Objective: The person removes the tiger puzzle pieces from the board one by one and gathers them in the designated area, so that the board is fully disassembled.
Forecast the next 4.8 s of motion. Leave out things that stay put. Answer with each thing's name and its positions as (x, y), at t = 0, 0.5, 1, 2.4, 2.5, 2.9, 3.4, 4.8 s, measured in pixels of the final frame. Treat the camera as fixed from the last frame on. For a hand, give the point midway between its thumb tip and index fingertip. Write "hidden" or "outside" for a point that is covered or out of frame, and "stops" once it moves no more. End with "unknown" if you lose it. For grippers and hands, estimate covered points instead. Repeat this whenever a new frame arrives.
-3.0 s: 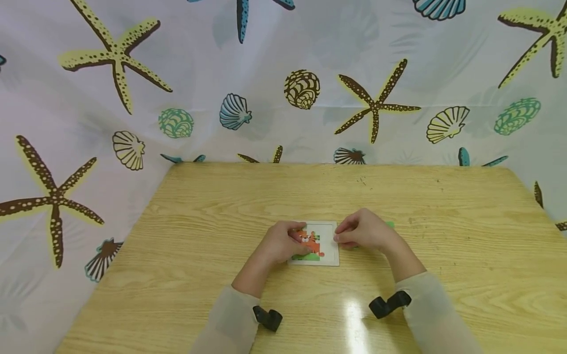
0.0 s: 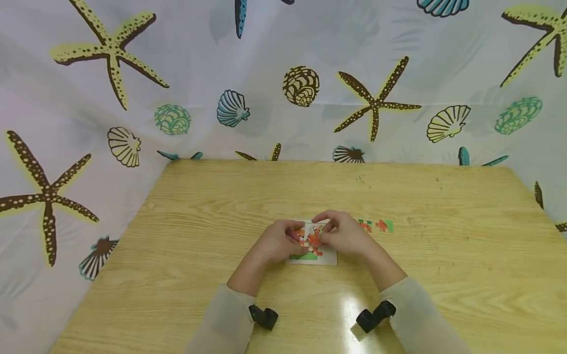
orange tiger center puzzle piece: (315, 237) (318, 238) (323, 241) (340, 242) (341, 241) (344, 239) (352, 238) (370, 236)
right hand: (298, 225) (304, 229) (310, 232) (325, 233) (325, 232) (328, 231) (335, 230) (351, 227)

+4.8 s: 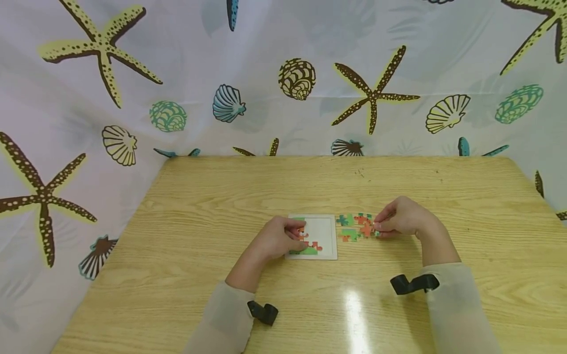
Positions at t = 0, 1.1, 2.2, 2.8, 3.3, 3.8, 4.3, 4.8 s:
left hand: (290, 229) (290, 230) (290, 230) (289, 228) (291, 220) (290, 215) (289, 215) (289, 220)
right hand: (350, 222) (354, 228) (348, 213) (338, 212) (330, 215) (311, 222) (303, 227) (299, 232)

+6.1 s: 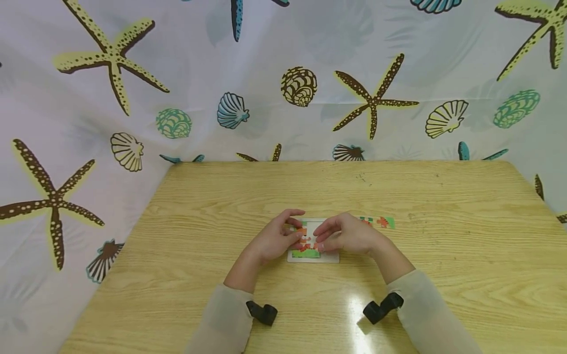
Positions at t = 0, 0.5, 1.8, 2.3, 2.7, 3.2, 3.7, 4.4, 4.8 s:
green and orange edge puzzle piece: (312, 251) (315, 250) (327, 234) (335, 228) (338, 228) (344, 226) (354, 227) (365, 227) (373, 227)
right hand: (299, 235) (302, 234) (312, 224) (319, 218) (321, 217) (327, 216) (335, 217) (344, 215) (349, 216)

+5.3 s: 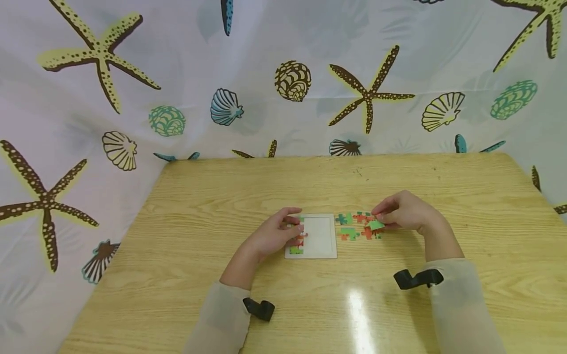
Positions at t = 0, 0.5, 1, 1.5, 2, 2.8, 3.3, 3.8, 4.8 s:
green and orange edge puzzle piece: (376, 223) (384, 224) (387, 224) (391, 224) (394, 228) stops
left hand: (287, 214) (287, 214) (287, 215) (287, 215) (287, 216) (290, 216) (290, 216) (284, 219) (281, 224)
right hand: (351, 213) (359, 214) (361, 214) (365, 213) (368, 215) (368, 211) (352, 202) (337, 209) (294, 224)

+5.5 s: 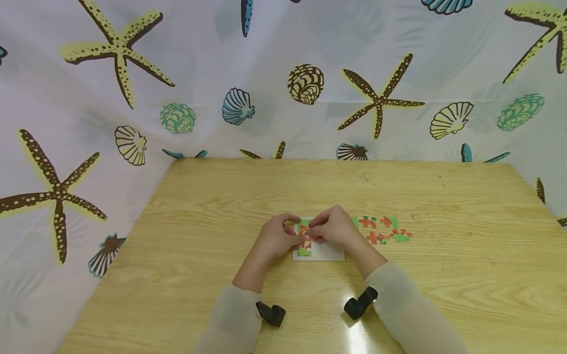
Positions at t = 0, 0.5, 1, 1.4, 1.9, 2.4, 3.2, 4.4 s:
green and orange corner puzzle piece: (305, 224) (305, 223) (304, 224) (304, 224) (304, 224) (304, 223) (309, 224) (320, 228)
right hand: (291, 224) (291, 224) (291, 224) (290, 225) (290, 224) (291, 219) (295, 213) (304, 217)

